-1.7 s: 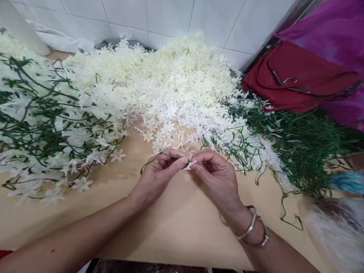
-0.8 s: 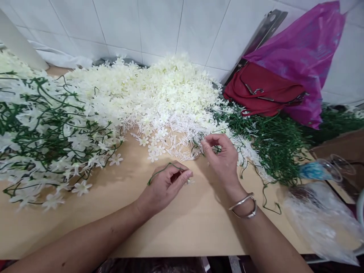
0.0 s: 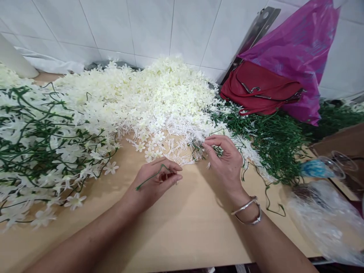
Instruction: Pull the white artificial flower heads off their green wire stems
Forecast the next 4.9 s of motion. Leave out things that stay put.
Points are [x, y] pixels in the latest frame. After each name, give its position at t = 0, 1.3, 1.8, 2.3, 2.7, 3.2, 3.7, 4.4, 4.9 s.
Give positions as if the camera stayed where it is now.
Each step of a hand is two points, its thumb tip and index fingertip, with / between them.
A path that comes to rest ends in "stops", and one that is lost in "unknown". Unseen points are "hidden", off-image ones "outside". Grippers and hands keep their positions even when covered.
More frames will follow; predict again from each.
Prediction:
green wire stem with white flower: [158, 171] [162, 190] [164, 187] [164, 187] [164, 187] [164, 187] [164, 187] [164, 187] [166, 193]
white artificial flower head: hidden hidden hidden [159, 130] [173, 145] [187, 157] [190, 158] [190, 158] [185, 161]
left hand: [181, 176]/[180, 175] [181, 182]/[177, 169] [154, 143]/[155, 136] [160, 129]/[162, 131] [173, 145]/[168, 147] [187, 157]/[185, 160] [189, 162]/[188, 162] [169, 150]/[167, 152] [174, 166]/[175, 170]
right hand: [206, 144]/[205, 146] [190, 154]/[192, 148] [188, 157]/[190, 155] [187, 157]/[187, 157] [192, 157]/[194, 157] [191, 160]/[192, 163] [192, 160]/[195, 154] [190, 157]/[194, 159] [188, 161]/[190, 161]

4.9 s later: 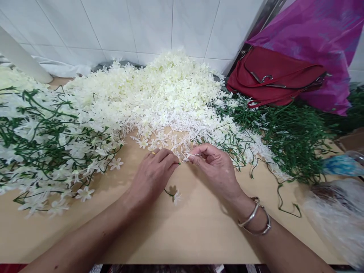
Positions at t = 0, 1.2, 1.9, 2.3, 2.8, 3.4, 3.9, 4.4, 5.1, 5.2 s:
green wire stem with white flower: [166, 188] [165, 191] [169, 184] [167, 180] [168, 179] [163, 177] [168, 187] [163, 189] [148, 184] [129, 182]
white artificial flower head: [187, 157] [181, 166] [181, 161] [182, 161] [181, 165] [177, 154] [182, 161] [180, 163] [177, 170] [156, 169]
left hand: [176, 162]/[178, 166] [178, 166]/[177, 170] [178, 163]/[178, 163] [176, 163]/[177, 167] [177, 166]/[177, 173] [174, 156]/[173, 160] [177, 162]/[178, 166] [177, 165]/[179, 170] [165, 173]/[170, 174] [143, 173]/[149, 171]
right hand: [189, 156]/[192, 157] [182, 164]/[182, 167] [183, 160]/[182, 162] [184, 159]/[183, 162] [182, 162]/[183, 166] [188, 155]/[186, 155] [186, 158]/[184, 159] [181, 161]/[183, 165] [189, 155]/[185, 159] [187, 155]/[185, 160]

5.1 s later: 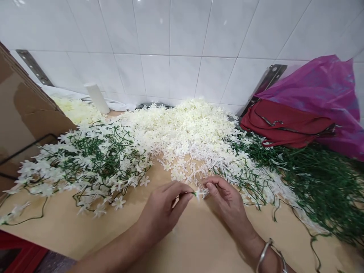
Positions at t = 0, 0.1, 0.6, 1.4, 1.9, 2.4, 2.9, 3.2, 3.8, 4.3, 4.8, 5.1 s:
green wire stem with white flower: [182, 197] [171, 193] hidden hidden hidden hidden hidden hidden hidden hidden hidden hidden
white artificial flower head: [198, 194] [183, 189] hidden hidden hidden hidden hidden hidden hidden hidden hidden hidden
white artificial flower head: hidden hidden hidden hidden [175, 167] [193, 194] [186, 177] [186, 177] [191, 178] [191, 179] [195, 175] [200, 175]
left hand: [190, 194]/[193, 197] [173, 190]/[177, 190] [127, 161]/[132, 144] [166, 172]/[176, 167] [170, 167]/[174, 164] [191, 194]/[191, 191] [187, 176]/[184, 177] [189, 181]/[186, 175] [188, 183]/[191, 181] [189, 181]/[187, 178] [180, 171]/[179, 167] [172, 165]/[173, 161]
right hand: [208, 183]/[205, 186] [207, 183]/[204, 187] [206, 182]/[204, 189] [200, 189]/[200, 191] [215, 177]/[214, 179] [208, 188]/[205, 193] [195, 180]/[192, 183] [193, 181]/[192, 182] [191, 184]/[195, 176] [191, 182]/[190, 176] [197, 175]/[198, 177] [203, 174]/[205, 176]

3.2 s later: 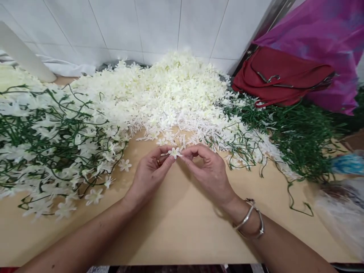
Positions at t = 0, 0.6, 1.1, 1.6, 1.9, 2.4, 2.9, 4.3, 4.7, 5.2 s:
white artificial flower head: [175, 152] [181, 152] [181, 153] [185, 148] [191, 147] [190, 148] [177, 164] [189, 157] [196, 148] [186, 155]
green wire stem: hidden hidden hidden hidden hidden hidden hidden [172, 127] [164, 156] [169, 170]
left hand: [178, 156]/[175, 150] [178, 159]/[181, 155] [178, 156]/[176, 153] [167, 146]/[165, 142] [156, 141]/[157, 135] [161, 146]/[162, 148] [158, 144]/[161, 141] [164, 126]/[158, 127] [172, 147]/[172, 147] [176, 156]/[178, 154]
right hand: [183, 156]/[182, 157] [181, 158]/[185, 150] [181, 156]/[180, 150] [188, 148]/[188, 150] [194, 146]/[196, 148] [191, 149]/[193, 152] [180, 164]/[180, 168] [193, 158]/[193, 159] [196, 148]/[195, 149] [186, 154]/[186, 156]

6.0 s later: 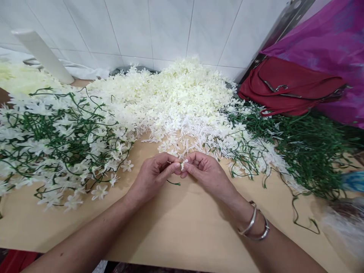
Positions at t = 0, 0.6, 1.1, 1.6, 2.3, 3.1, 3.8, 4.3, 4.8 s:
white artificial flower head: [184, 164] [184, 162] [184, 165] [182, 163] [159, 166] hidden hidden [158, 174] [158, 174]
green wire stem: [168, 177] [170, 177] [171, 178] [171, 174] [139, 179] [133, 185] stops
white artificial flower head: hidden hidden hidden hidden hidden [182, 139] [189, 146] [193, 152] [197, 154]
left hand: [181, 164]/[181, 169] [180, 163]/[182, 168] [180, 163]/[180, 171] [179, 163]/[179, 171] [148, 161]/[151, 163] [182, 138]/[180, 140] [188, 146]/[186, 145] [188, 155]/[192, 151] [193, 156]/[197, 153]
right hand: [181, 163]/[184, 166] [183, 161]/[187, 163] [182, 164]/[185, 164] [180, 160]/[184, 163] [195, 150]/[196, 154] [199, 150]/[198, 155] [200, 154]/[197, 156] [198, 157]/[198, 164] [199, 154]/[200, 153]

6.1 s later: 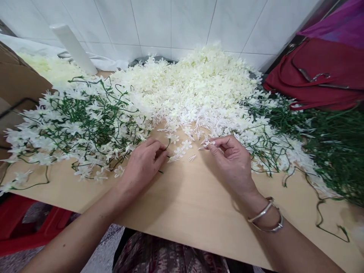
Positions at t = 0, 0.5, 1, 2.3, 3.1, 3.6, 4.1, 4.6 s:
white artificial flower head: [172, 159] [172, 159] [173, 165] hidden [200, 172] [195, 177] [194, 174] [196, 173]
green wire stem: [159, 167] [159, 167] [157, 163] [189, 152] [183, 164] [182, 169] stops
white artificial flower head: [208, 143] [206, 144] [205, 146] [205, 156] [199, 156] [196, 158] [196, 159] [197, 155]
green wire stem with white flower: [165, 149] [169, 126] [170, 135] stops
left hand: [169, 151]/[166, 155] [172, 130]/[170, 128] [160, 160]/[161, 163] [186, 151]/[193, 149] [191, 153]/[191, 157] [193, 157]/[192, 162] [193, 159]/[190, 166] [192, 156]/[192, 161]
right hand: [209, 145]/[213, 147] [207, 147]/[209, 149] [206, 148]/[209, 149] [203, 155]/[208, 155] [198, 155]/[201, 156] [195, 157]/[198, 158] [193, 157]/[197, 160] [196, 155]/[197, 151]

